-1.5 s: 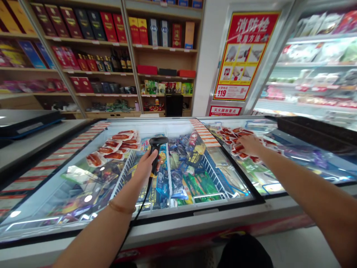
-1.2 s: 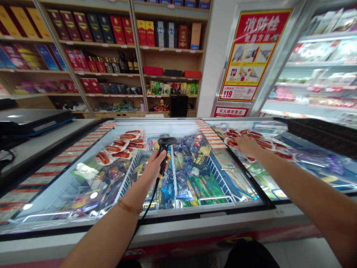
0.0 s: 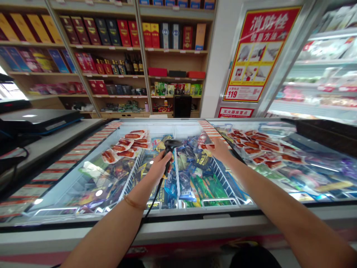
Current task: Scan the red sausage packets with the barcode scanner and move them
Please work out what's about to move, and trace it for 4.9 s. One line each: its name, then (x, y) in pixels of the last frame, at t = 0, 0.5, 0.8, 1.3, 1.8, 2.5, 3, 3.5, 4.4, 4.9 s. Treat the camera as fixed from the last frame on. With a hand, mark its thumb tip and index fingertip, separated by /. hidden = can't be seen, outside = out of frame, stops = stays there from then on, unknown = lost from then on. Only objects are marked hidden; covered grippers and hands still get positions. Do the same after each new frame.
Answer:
black handheld barcode scanner: (170, 151) (175, 152) (180, 151) (178, 150) (161, 147) (64, 163) (146, 151) (179, 148) stops
red sausage packet: (208, 146) (208, 148) (209, 140) (205, 138) (198, 144) (139, 133) hidden hidden hidden hidden
red sausage packet: hidden hidden hidden hidden hidden hidden hidden hidden (198, 156) (197, 147)
left hand: (174, 152)/(171, 157) (177, 155)/(174, 159) (181, 158)/(179, 162) (179, 157)/(178, 160) (166, 147)/(164, 152) (71, 160)/(80, 166) (150, 150)/(150, 157) (183, 150)/(179, 154) (181, 152)/(178, 155) (183, 156)/(179, 158)
right hand: (208, 146)/(208, 140) (211, 151)/(213, 148) (213, 143)/(213, 140) (209, 142)/(209, 139) (202, 146)/(200, 143) (141, 133)/(140, 130) (197, 143)/(194, 139) unknown

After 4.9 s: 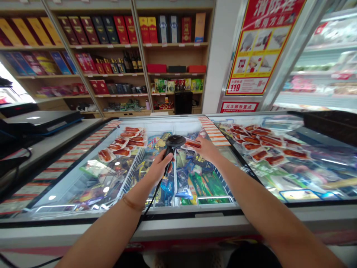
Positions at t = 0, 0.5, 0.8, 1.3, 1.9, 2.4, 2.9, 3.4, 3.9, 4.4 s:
black handheld barcode scanner: (171, 147) (173, 148) (172, 148) (108, 144) (81, 164) (163, 144) (163, 148) (164, 148) (168, 149) (168, 148)
red sausage packet: (193, 144) (196, 137) (195, 138) (155, 129) (129, 133) hidden hidden hidden hidden hidden
red sausage packet: (260, 155) (260, 155) (260, 155) (260, 155) hidden hidden (257, 155) (203, 141) (196, 140) (194, 134)
left hand: (174, 154)/(172, 156) (174, 156)/(174, 158) (174, 154)/(173, 157) (113, 147)/(119, 152) (85, 166)/(94, 171) (167, 147)/(166, 152) (167, 151)/(166, 156) (167, 152)/(166, 155) (171, 155)/(170, 157) (170, 157)/(170, 157)
right hand: (194, 149)/(194, 144) (197, 142)/(196, 138) (199, 143)/(196, 137) (158, 132)/(157, 127) (145, 134)/(145, 129) (233, 146)/(228, 143) (260, 156)/(254, 153) (206, 144)/(205, 141) (200, 144)/(200, 138) (198, 139)/(197, 133)

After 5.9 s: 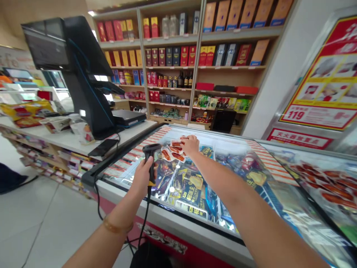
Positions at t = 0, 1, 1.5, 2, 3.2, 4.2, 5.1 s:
black handheld barcode scanner: (150, 156) (234, 163) (232, 164) (228, 162) (227, 159) (175, 149) (229, 161)
red sausage packet: hidden outside (348, 190) (247, 157) (243, 158) (186, 139) hidden
left hand: (155, 156)/(154, 162) (241, 167)/(233, 169) (239, 168)/(230, 170) (234, 167)/(226, 169) (236, 165)/(227, 167) (180, 152)/(177, 156) (235, 165)/(228, 169)
right hand: (181, 144)/(181, 142) outside (340, 196)/(334, 187) (245, 161)/(242, 155) (245, 162)/(242, 157) (198, 136)/(195, 135) unknown

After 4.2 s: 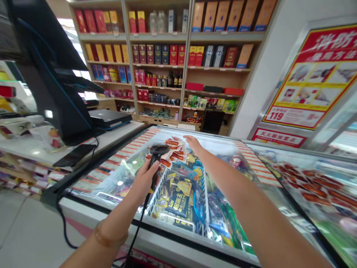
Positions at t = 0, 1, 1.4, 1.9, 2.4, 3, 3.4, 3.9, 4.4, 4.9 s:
black handheld barcode scanner: (157, 157) (216, 168) (214, 169) (218, 171) (218, 172) (213, 170) (175, 153) (131, 160) (193, 160) (213, 164)
red sausage packet: hidden hidden (336, 194) (254, 170) (260, 174) (258, 170) (214, 148) (175, 141) hidden hidden
left hand: (161, 161)/(160, 165) (222, 173)/(215, 176) (220, 173)/(213, 176) (223, 179)/(216, 179) (222, 179)/(215, 180) (221, 176)/(212, 177) (182, 158)/(178, 162) (137, 163)/(137, 168) (199, 164)/(194, 168) (219, 170)/(212, 172)

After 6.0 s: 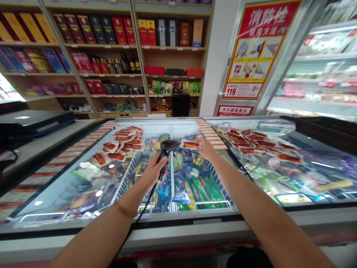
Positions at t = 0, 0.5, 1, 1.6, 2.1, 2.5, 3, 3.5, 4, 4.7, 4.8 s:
black handheld barcode scanner: (166, 151) (167, 152) (167, 152) (119, 145) (28, 170) (105, 153) (166, 145) (168, 149) (170, 150) (172, 152) (173, 152)
red sausage packet: (191, 144) (190, 138) (189, 138) (171, 133) (130, 131) hidden hidden hidden hidden hidden hidden
red sausage packet: hidden hidden hidden hidden hidden hidden (245, 149) (242, 153) (191, 149) (197, 142) (197, 142)
left hand: (169, 157)/(167, 160) (169, 158)/(168, 162) (169, 158)/(168, 161) (124, 145)/(128, 151) (39, 168)/(51, 175) (110, 152)/(115, 158) (171, 150)/(169, 152) (172, 153)/(170, 155) (174, 155)/(172, 157) (175, 158)/(173, 161) (175, 158)/(174, 161)
right hand: (195, 147)/(194, 143) (193, 142)/(192, 137) (193, 143)/(192, 138) (174, 136)/(173, 131) (131, 132)/(129, 131) (169, 136)/(167, 133) (250, 152)/(244, 148) (243, 155)/(240, 151) (193, 152)/(191, 145) (199, 146)/(198, 140) (199, 145)/(198, 140)

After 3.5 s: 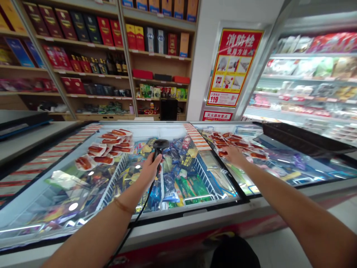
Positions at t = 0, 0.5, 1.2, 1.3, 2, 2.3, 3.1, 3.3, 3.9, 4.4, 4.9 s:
black handheld barcode scanner: (159, 150) (161, 152) (163, 153) (164, 153) (164, 154) (150, 151) (30, 176) (76, 165) (157, 152) (149, 152) (150, 153)
red sausage packet: (223, 153) (179, 151) (185, 145) (185, 144) (186, 144) (187, 144) (113, 138) hidden hidden hidden hidden
red sausage packet: hidden (250, 165) (250, 165) (250, 165) (250, 165) (250, 165) (250, 165) (250, 165) (244, 164) (223, 148) (178, 141)
left hand: (164, 154)/(161, 157) (165, 156)/(163, 158) (166, 158)/(164, 161) (166, 159)/(164, 162) (166, 159)/(164, 162) (154, 150)/(154, 156) (39, 173)/(49, 180) (82, 163)/(88, 169) (161, 152)/(160, 158) (154, 151)/(153, 157) (155, 152)/(154, 158)
right hand: (225, 155)/(222, 152) (182, 153)/(180, 147) (187, 147)/(186, 143) (187, 147)/(186, 142) (189, 146)/(187, 141) (191, 147)/(189, 141) (112, 144)/(111, 141) (137, 144)/(134, 141) (237, 158)/(242, 156) (224, 151)/(223, 149) (181, 139)/(182, 138)

